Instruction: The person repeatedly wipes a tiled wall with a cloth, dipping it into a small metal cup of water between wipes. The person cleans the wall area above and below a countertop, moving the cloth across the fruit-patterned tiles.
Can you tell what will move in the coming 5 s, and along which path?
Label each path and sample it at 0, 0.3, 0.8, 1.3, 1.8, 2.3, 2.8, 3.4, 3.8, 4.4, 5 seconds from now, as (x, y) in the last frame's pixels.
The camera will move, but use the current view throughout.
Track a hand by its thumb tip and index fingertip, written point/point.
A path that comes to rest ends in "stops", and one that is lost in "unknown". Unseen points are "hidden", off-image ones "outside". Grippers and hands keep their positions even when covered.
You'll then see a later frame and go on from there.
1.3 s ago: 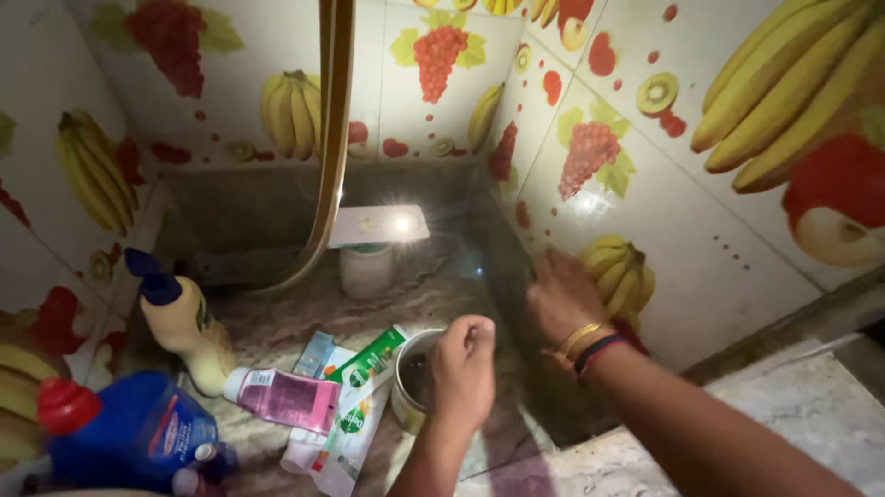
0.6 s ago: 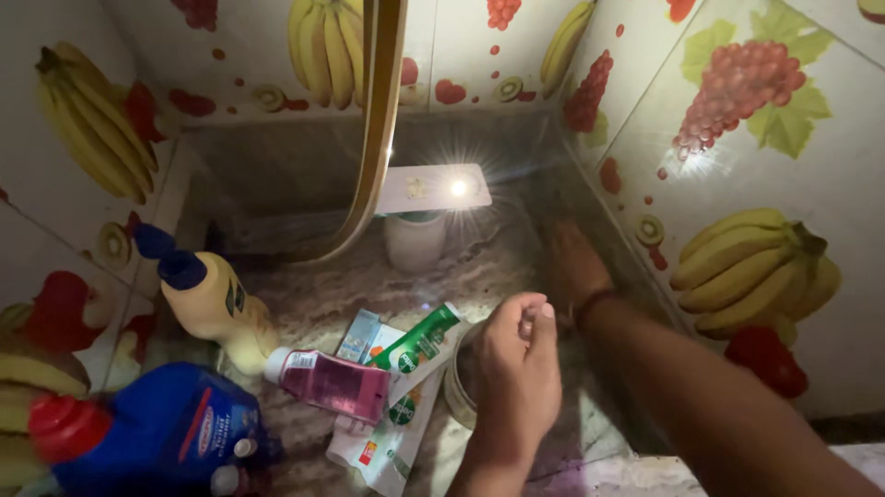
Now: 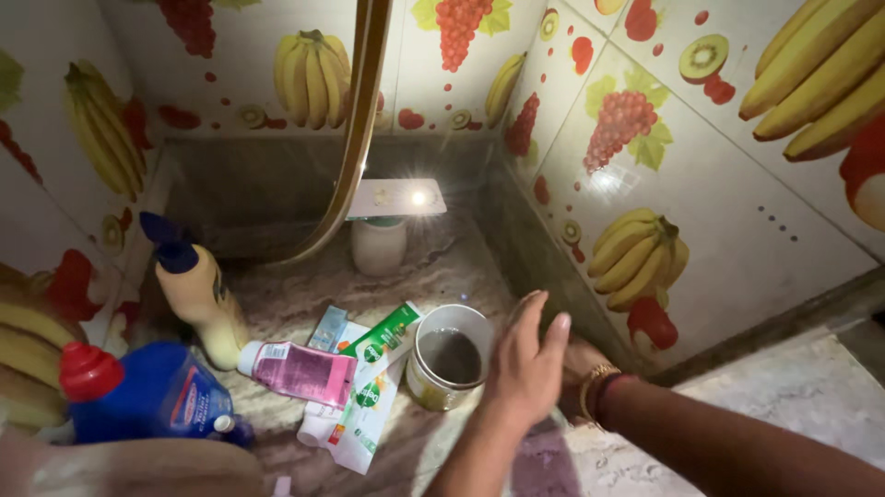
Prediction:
left hand: (558, 322)/(537, 296) (518, 319)/(502, 314) (510, 339)/(478, 327) (517, 309)/(495, 298) (472, 301)/(466, 294) (494, 307)/(488, 302) (480, 311)/(504, 305) (484, 304)/(484, 302) (494, 306)/(494, 298) (479, 311)/(481, 306) (496, 309)/(498, 302)
right hand: (534, 375)/(527, 356) (530, 330)/(529, 312) (525, 321)/(525, 300) (544, 339)/(545, 318) (489, 233)/(486, 210) (536, 369)/(534, 358) (510, 256)/(512, 224) (516, 334)/(516, 314) (546, 288)/(548, 277) (490, 237)/(496, 219) (569, 385)/(548, 354)

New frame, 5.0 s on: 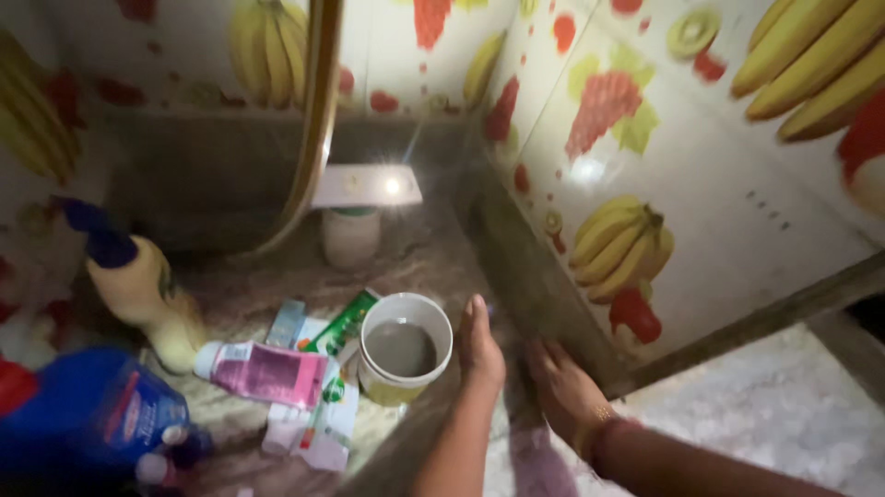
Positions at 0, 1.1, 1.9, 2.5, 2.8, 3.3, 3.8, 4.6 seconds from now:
small dark cleaning cloth: hidden (521, 184) (528, 189) (518, 209) (570, 125) (583, 30) (541, 187) (586, 230)
left hand: (475, 306)/(477, 298) (487, 284)/(478, 264) (491, 265)/(485, 243) (495, 264)/(491, 247) (498, 256)/(496, 232) (496, 245)/(493, 222) (498, 243)/(490, 220) (497, 234)/(488, 205)
right hand: (548, 384)/(527, 353) (519, 217)/(529, 185) (544, 212)/(554, 192) (530, 241)/(537, 212) (575, 146)/(590, 105) (586, 92)/(596, 20) (559, 213)/(561, 179) (603, 269)/(607, 240)

